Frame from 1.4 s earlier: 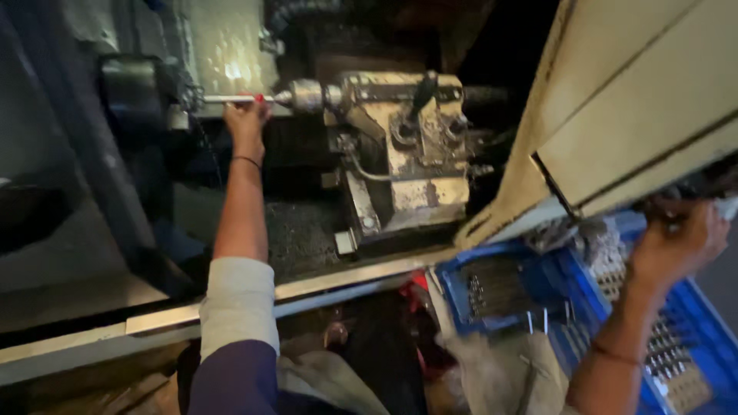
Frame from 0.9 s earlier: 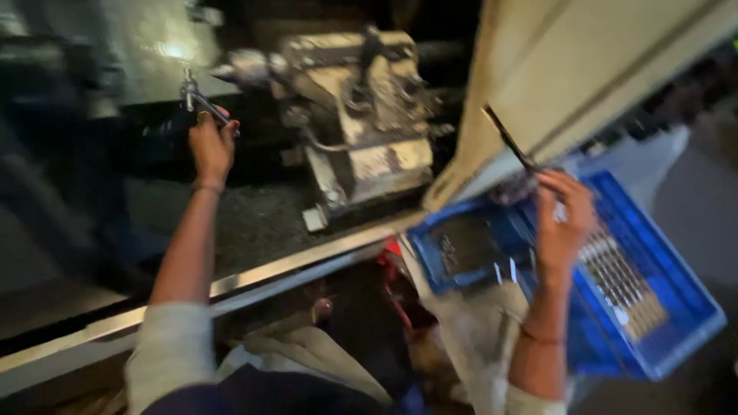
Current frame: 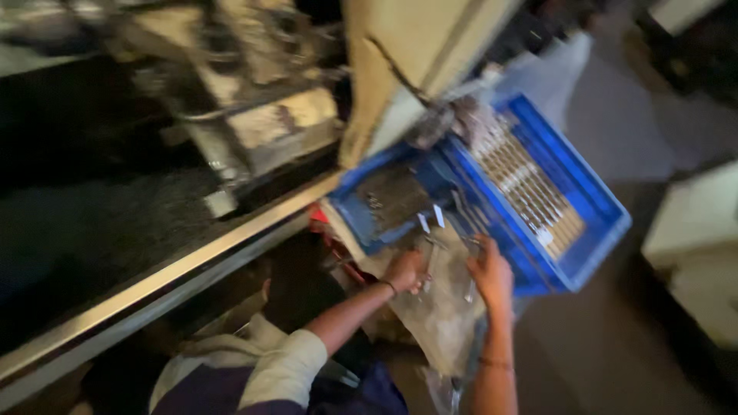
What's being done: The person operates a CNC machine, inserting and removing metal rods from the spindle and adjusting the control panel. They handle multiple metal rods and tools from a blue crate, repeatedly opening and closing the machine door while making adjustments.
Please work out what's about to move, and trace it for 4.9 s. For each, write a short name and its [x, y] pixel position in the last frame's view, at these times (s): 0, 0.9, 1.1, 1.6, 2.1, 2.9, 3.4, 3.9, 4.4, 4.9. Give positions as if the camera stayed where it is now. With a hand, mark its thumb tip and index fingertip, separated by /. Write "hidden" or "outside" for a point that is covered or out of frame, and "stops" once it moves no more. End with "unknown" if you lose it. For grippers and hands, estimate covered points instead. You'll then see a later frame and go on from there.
dark metal rod with clamp: [472, 272] [48, 87] [24, 73] [2, 57] outside outside outside outside outside hidden
grey sliding machine door with handle: outside outside outside outside outside outside outside outside [12, 193] [160, 156]
left hand: [444, 282]/[431, 281] [98, 86]/[45, 87] [63, 58]/[7, 68] [28, 30]/outside [10, 16]/outside outside outside unknown
right hand: [467, 261]/[475, 237] [242, 176]/[235, 137] [239, 177]/[228, 139] [244, 174]/[237, 138] [293, 150]/[294, 120] [439, 86]/[501, 73] [437, 94]/[500, 73] [431, 83]/[499, 67] [444, 99]/[489, 69] [487, 204]/[492, 195]

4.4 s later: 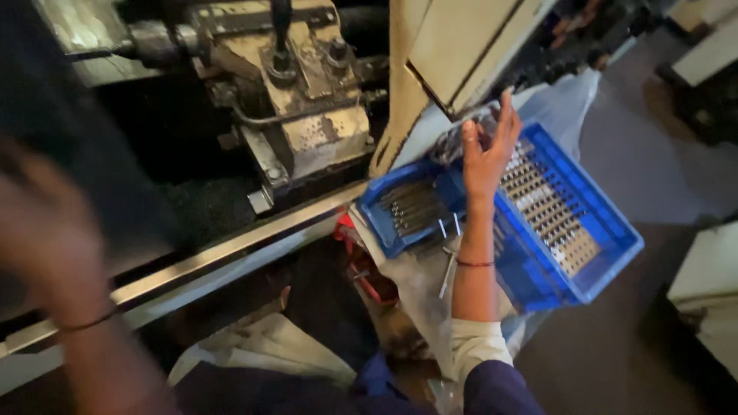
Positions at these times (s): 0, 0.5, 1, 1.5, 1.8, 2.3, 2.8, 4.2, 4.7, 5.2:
shiny machined metal rod: [446, 276] [446, 276] [462, 278] [521, 258] [602, 231] [600, 217] [591, 227] hidden hidden hidden
grey sliding machine door with handle: [95, 173] [206, 156] [274, 122] [299, 155] stops
small metal clamp with pin: [451, 252] [451, 252] [457, 264] [461, 261] [464, 259] [456, 267] [456, 267] [445, 279] [456, 276] [453, 278]
right hand: [461, 123]/[503, 99] [500, 228]/[506, 219] [455, 280]/[461, 254] [510, 259]/[511, 251] [623, 243]/[630, 243] [613, 213]/[613, 211] [604, 213]/[616, 213] [447, 288]/[451, 271] [469, 266]/[479, 262] [472, 261]/[482, 257]

